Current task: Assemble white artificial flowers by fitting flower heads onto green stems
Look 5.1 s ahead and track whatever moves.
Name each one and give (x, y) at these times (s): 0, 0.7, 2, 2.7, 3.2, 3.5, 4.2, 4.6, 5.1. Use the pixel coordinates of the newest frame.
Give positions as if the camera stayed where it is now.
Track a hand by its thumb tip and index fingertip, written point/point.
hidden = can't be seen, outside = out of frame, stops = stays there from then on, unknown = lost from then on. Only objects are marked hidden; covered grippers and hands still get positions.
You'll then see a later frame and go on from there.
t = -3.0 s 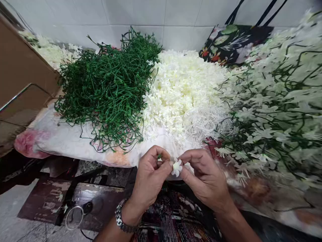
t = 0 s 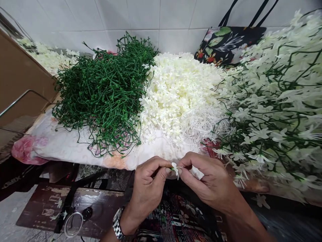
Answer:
green plastic stem: hidden hidden hidden (167, 195) (171, 196) (170, 198) (168, 194) (162, 170) (162, 172)
white flower head with stamens: (176, 169) (173, 165) (173, 166) (171, 165) (172, 164) (172, 161) (163, 165) (168, 169) (168, 171)
left hand: (169, 166)/(176, 171) (166, 163)/(174, 169) (165, 163)/(171, 171) (165, 163)/(167, 169) (166, 162)/(170, 169) (165, 162)/(171, 170) (160, 163)/(159, 166) (163, 167)/(167, 172) (165, 166)/(169, 175)
right hand: (182, 166)/(179, 174) (177, 165)/(175, 169) (177, 164)/(176, 169) (178, 165)/(176, 165) (178, 162)/(174, 166) (177, 162)/(172, 166) (183, 175)/(178, 170) (174, 170)/(173, 167) (174, 167)/(172, 173)

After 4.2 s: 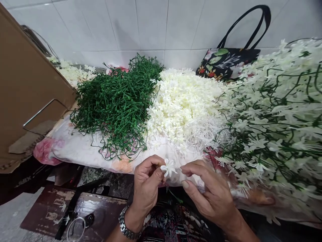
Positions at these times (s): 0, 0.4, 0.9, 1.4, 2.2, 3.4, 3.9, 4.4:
green plastic stem: (174, 194) (168, 173) (168, 175) (168, 177) (170, 192) (162, 165) (161, 161) (161, 158)
white flower head with stamens: (169, 168) (173, 172) (173, 174) (157, 161) (170, 212) (162, 209) (161, 204) (156, 195)
left hand: (166, 166)/(165, 169) (168, 170)/(172, 175) (170, 169)/(174, 178) (159, 157)/(156, 157) (176, 165)/(178, 173) (167, 161)/(166, 166) (168, 157)/(166, 161) (168, 155)/(165, 159)
right hand: (187, 178)/(182, 172) (178, 173)/(178, 170) (179, 171)/(177, 176) (183, 180)/(183, 164) (182, 171)/(172, 163) (202, 169)/(194, 158) (199, 165)/(190, 160) (200, 155)/(192, 158)

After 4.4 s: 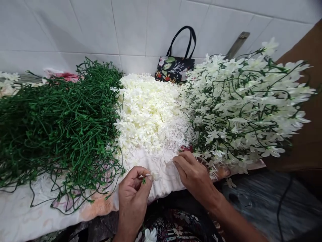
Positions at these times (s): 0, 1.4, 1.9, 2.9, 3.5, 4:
green plastic stem: (144, 181) (164, 186) (167, 191) (164, 194) (164, 196) (164, 192)
white flower head with stamens: (150, 235) outside outside outside outside outside
white flower head with stamens: (153, 175) (172, 183) (179, 186) (177, 191) (172, 189) (175, 186)
left hand: (151, 174)/(149, 179) (178, 179)/(171, 186) (180, 185)/(175, 190) (178, 188)/(174, 192) (169, 187)/(170, 191) (168, 187)/(172, 186)
right hand: (179, 160)/(173, 165) (178, 177)/(179, 183) (183, 182)/(183, 186) (180, 188)/(181, 193) (173, 200)/(169, 180) (175, 184)/(176, 189)

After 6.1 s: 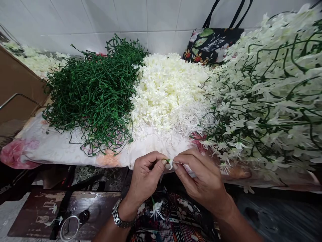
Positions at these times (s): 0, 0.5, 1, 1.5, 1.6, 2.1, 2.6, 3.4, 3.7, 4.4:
green plastic stem: (166, 162) (167, 160) (166, 160) (150, 195) (149, 196) (151, 196) (152, 194) (153, 193) (155, 192) (161, 158)
white flower head with stamens: (157, 210) (163, 201) (156, 207) (153, 212) (152, 213) (156, 209) (155, 205) (156, 201) (157, 200) hidden
white flower head with stamens: (171, 163) (171, 161) (171, 162) (166, 162) (166, 162) (166, 158) stops
left hand: (167, 160)/(170, 167) (165, 159)/(171, 169) (167, 160)/(171, 167) (167, 159)/(165, 166) (167, 160)/(165, 166) (161, 158)/(162, 168) (161, 156)/(161, 166) (164, 154)/(164, 165) (163, 156)/(163, 164) (159, 158)/(166, 162)
right hand: (178, 163)/(174, 166) (175, 160)/(173, 166) (175, 160)/(172, 164) (174, 160)/(168, 165) (173, 160)/(167, 165) (170, 154)/(168, 160) (170, 152)/(167, 157) (170, 152)/(167, 156) (168, 152)/(166, 158) (171, 157)/(168, 156)

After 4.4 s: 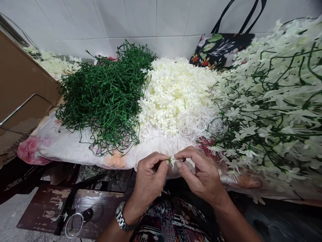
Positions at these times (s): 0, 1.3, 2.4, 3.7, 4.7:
green plastic stem: (168, 161) (170, 163) (169, 161) (160, 167) (155, 198)
white flower head with stamens: hidden (169, 183) (174, 191) (159, 200) (164, 231)
white flower head with stamens: (173, 161) (173, 163) (171, 159) (163, 168) (171, 167)
left hand: (166, 161)/(173, 166) (167, 163)/(176, 164) (164, 159)/(170, 171) (157, 167)/(163, 177) (171, 166)/(168, 171)
right hand: (179, 161)/(175, 160) (178, 160)/(174, 165) (174, 158)/(171, 161) (168, 167)/(164, 172) (178, 165)/(175, 166)

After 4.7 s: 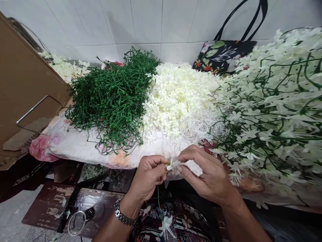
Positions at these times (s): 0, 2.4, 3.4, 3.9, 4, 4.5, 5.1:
white flower head: hidden (165, 131) (165, 150) (167, 153) (167, 155) (166, 158) (169, 159)
white stamen piece: hidden hidden (182, 153) (173, 156) (172, 156) (169, 159) (173, 158)
left hand: (174, 165)/(171, 171) (164, 133)/(168, 135) (170, 149)/(166, 150) (171, 153)/(168, 152) (170, 154)/(168, 152) (169, 157)/(169, 158) (161, 158)/(166, 159)

